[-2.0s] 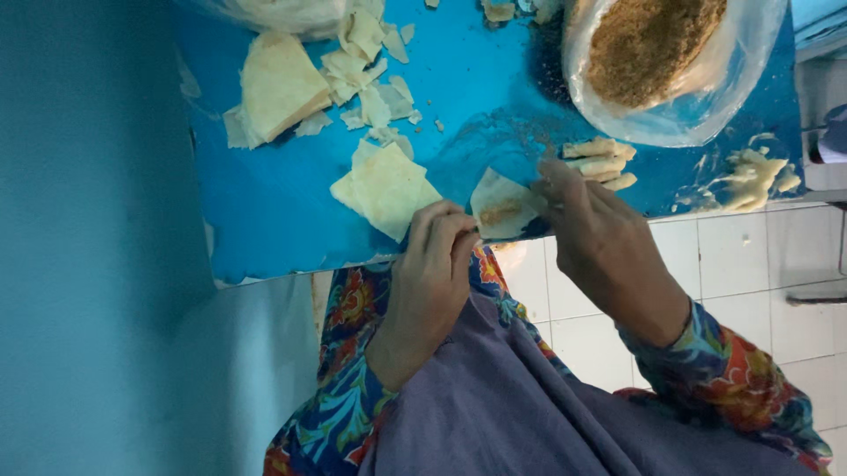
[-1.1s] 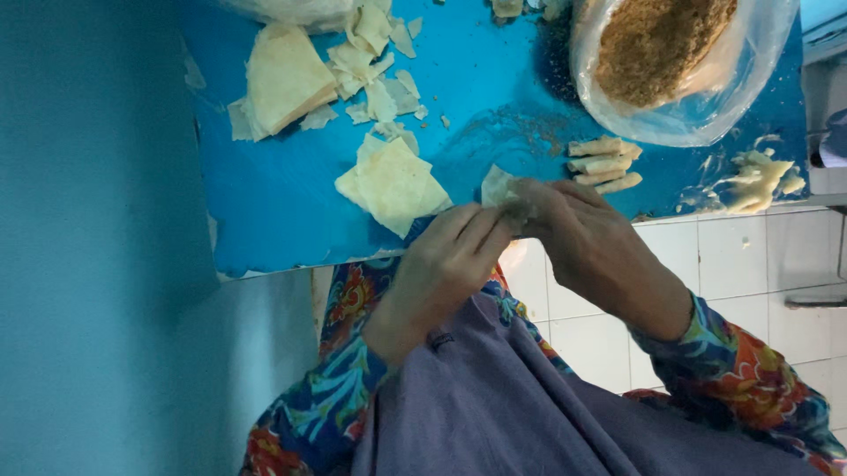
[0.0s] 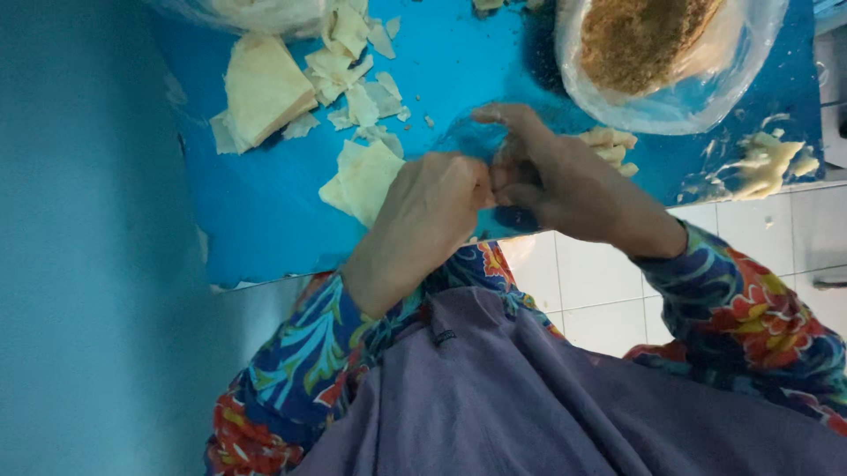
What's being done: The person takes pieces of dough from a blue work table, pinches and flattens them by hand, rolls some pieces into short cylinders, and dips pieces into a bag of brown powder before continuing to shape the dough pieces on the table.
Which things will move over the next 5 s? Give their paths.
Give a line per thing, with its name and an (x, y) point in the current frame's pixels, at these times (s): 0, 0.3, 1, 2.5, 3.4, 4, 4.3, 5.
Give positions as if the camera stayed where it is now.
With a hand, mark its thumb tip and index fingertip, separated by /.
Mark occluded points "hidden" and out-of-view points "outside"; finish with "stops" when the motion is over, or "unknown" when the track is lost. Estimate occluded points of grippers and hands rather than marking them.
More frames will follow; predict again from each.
left hand: (486, 189)/(479, 189) (471, 219)/(478, 196) (470, 225)/(468, 177) (450, 226)/(425, 185) (463, 246)/(477, 224) (469, 251)/(467, 230) (454, 255)/(466, 226) (455, 252)/(464, 233)
right hand: (499, 196)/(483, 121) (504, 211)/(498, 162) (528, 215)/(500, 170) (607, 181)/(627, 110) (739, 217)/(715, 198) (525, 202)/(509, 176) (667, 88)/(640, 78) (596, 34)/outside

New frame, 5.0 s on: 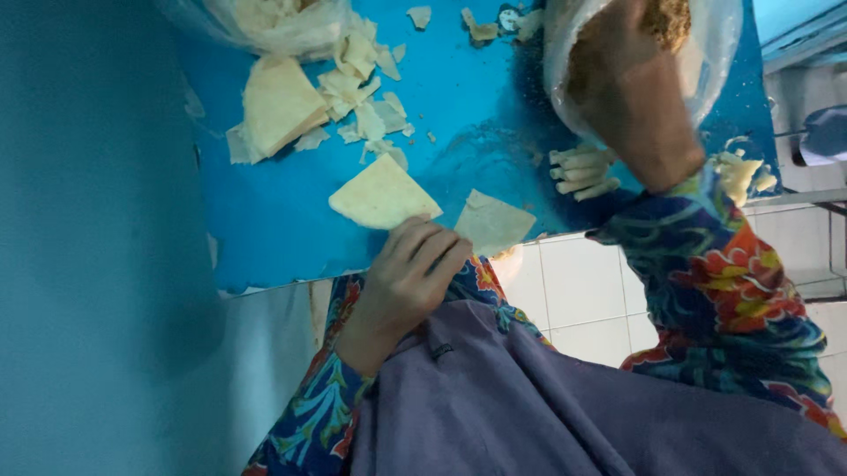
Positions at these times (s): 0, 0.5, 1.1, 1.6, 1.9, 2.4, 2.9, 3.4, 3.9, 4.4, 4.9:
thin pastry wrapper with filling: (492, 223) (478, 215) (489, 224) (489, 222) (485, 220) (485, 214) (483, 208) (486, 219) (484, 213) (488, 204) (493, 209)
left hand: (455, 260)/(465, 241) (453, 261)/(463, 242) (461, 257)/(465, 247) (475, 265)/(484, 240) (479, 253)/(487, 231) (477, 252)/(485, 223) (481, 221)/(475, 217) (476, 236)/(473, 226) (501, 247)/(476, 196) (469, 221)/(470, 192) (470, 221)/(471, 205)
right hand: (579, 66)/(619, 8) (495, 244)/(483, 226) (551, 228)/(526, 207) (529, 245)/(516, 219) (523, 253)/(500, 216) (514, 234)/(498, 184) (504, 221)/(487, 148) (505, 230)/(493, 175) (523, 243)/(497, 202) (507, 215)/(500, 162) (540, 202)/(543, 143)

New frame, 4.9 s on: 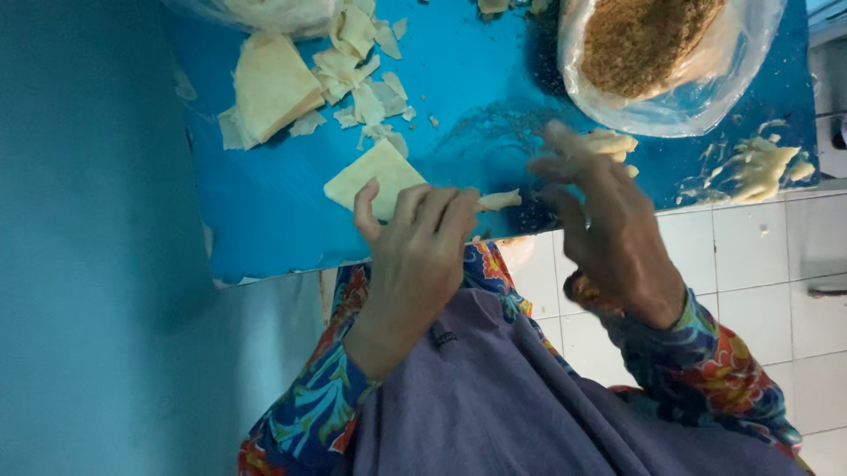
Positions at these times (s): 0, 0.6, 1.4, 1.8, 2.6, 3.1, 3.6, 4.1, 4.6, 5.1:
thin pastry wrapper with filling: (496, 201) (498, 189) (494, 193) (494, 188) (498, 186) (497, 185) (498, 187) (493, 179) hidden hidden
small stack of triangular pastry wrappers: (375, 181) (375, 181) (375, 181) (375, 181) (375, 181) (375, 181) (375, 181) (375, 181) (398, 182) (400, 183)
bunch of small pastry rolls: (607, 149) (607, 149) (607, 149) (607, 149) (607, 149) (607, 149) (607, 149) (607, 149) (607, 149) (593, 162)
left hand: (472, 213)/(472, 196) (472, 208)/(484, 196) (487, 219)/(489, 211) (489, 206)/(493, 204) (483, 205)/(484, 197) (476, 210)/(482, 190) (471, 204)/(476, 196) (495, 213)/(480, 157) (373, 192)/(354, 152) (374, 200)/(361, 162)
right hand: (548, 193)/(551, 130) (505, 167)/(502, 103) (516, 221)/(519, 183) (511, 210)/(497, 135) (520, 201)/(509, 153) (520, 209)/(513, 162) (532, 197)/(513, 153) (525, 211)/(507, 164) (592, 161)/(589, 107) (592, 194)/(569, 121)

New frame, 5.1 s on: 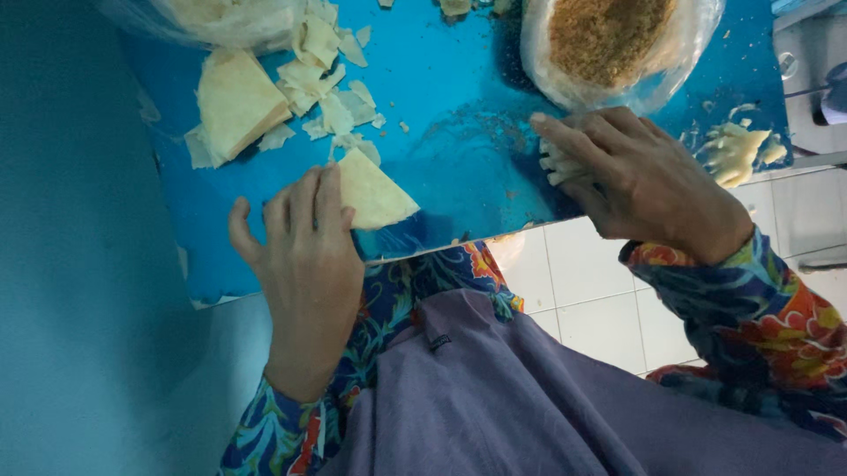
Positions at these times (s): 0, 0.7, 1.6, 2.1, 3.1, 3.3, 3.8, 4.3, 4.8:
small stack of triangular pastry wrappers: (371, 193) (369, 193) (361, 196) (361, 196) (568, 77) (545, 75) (404, 194) stops
bunch of small pastry rolls: (562, 160) (565, 162) (566, 252) hidden hidden hidden hidden hidden hidden
left hand: (349, 211)/(333, 173) (346, 209)/(331, 172) (341, 205)/(320, 179) (355, 203)/(320, 180) (399, 278)/(386, 243) (380, 269)/(371, 240) (341, 206)/(377, 173) (389, 211)/(399, 193) (403, 218)/(399, 203)
right hand: (568, 190)/(537, 120) (567, 185)/(546, 149) (565, 248)/(564, 219) (533, 238)/(539, 220) (605, 101)/(601, 60) (576, 95)/(568, 51) (419, 193)/(409, 109) (424, 211)/(430, 162) (422, 235)/(440, 167)

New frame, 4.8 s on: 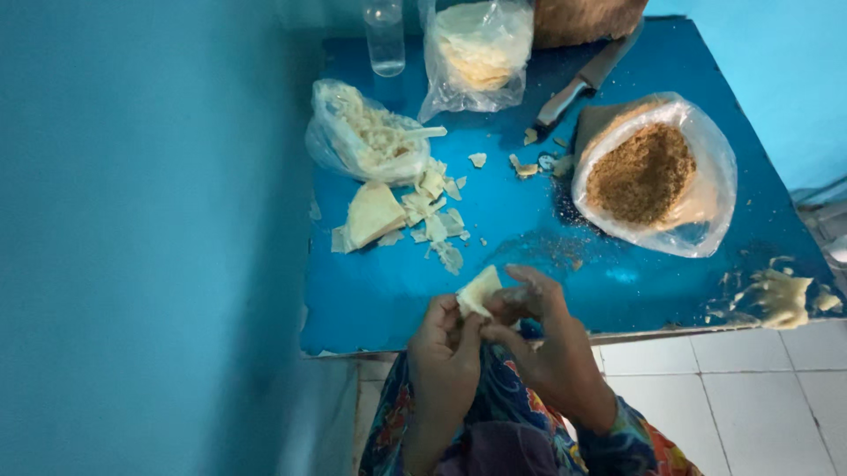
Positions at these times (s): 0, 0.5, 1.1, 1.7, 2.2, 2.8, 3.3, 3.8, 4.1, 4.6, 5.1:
thin pastry wrapper with filling: hidden (502, 296) (490, 319) (532, 278) (532, 311) (532, 311) (532, 311) (508, 322) (508, 324) (513, 323) (518, 328)
small stack of triangular pastry wrappers: (479, 292) (469, 310) (476, 315) (415, 292) (408, 299) stops
left hand: (478, 315)/(474, 303) (462, 302)/(447, 285) (472, 311)/(456, 284) (448, 302)/(436, 277) (512, 363)/(502, 336) (499, 365)/(499, 344) (485, 354)/(495, 344) (480, 363)/(491, 343) stops
right hand: (493, 330)/(515, 272) (526, 292)/(528, 257) (516, 301)/(518, 257) (553, 309)/(552, 268) (634, 320)/(569, 286) (801, 362)/(764, 301) (698, 362)/(666, 320) (542, 319)/(507, 282) (541, 329)/(498, 301) (560, 347)/(514, 326) (645, 194)/(633, 160)

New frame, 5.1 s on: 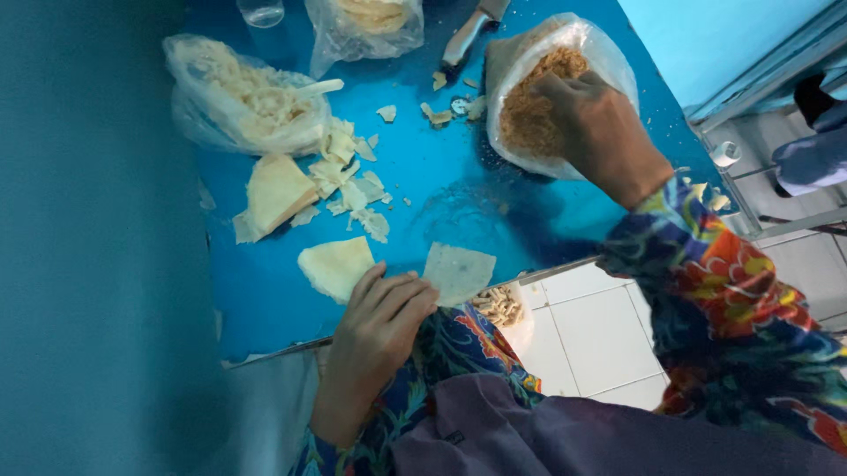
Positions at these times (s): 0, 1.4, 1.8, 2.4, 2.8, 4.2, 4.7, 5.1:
left hand: (425, 313)/(430, 294) (424, 309)/(430, 303) (420, 309)/(434, 300) (434, 318)/(436, 276) (443, 317)/(448, 286) (445, 287)/(446, 286) (448, 267)/(436, 265) (444, 278)/(438, 270)
right hand: (555, 120)/(539, 85) (497, 273)/(467, 263) (496, 262)/(486, 225) (482, 279)/(466, 229) (485, 287)/(468, 251) (476, 290)/(453, 241) (464, 266)/(433, 210) (466, 274)/(436, 228)

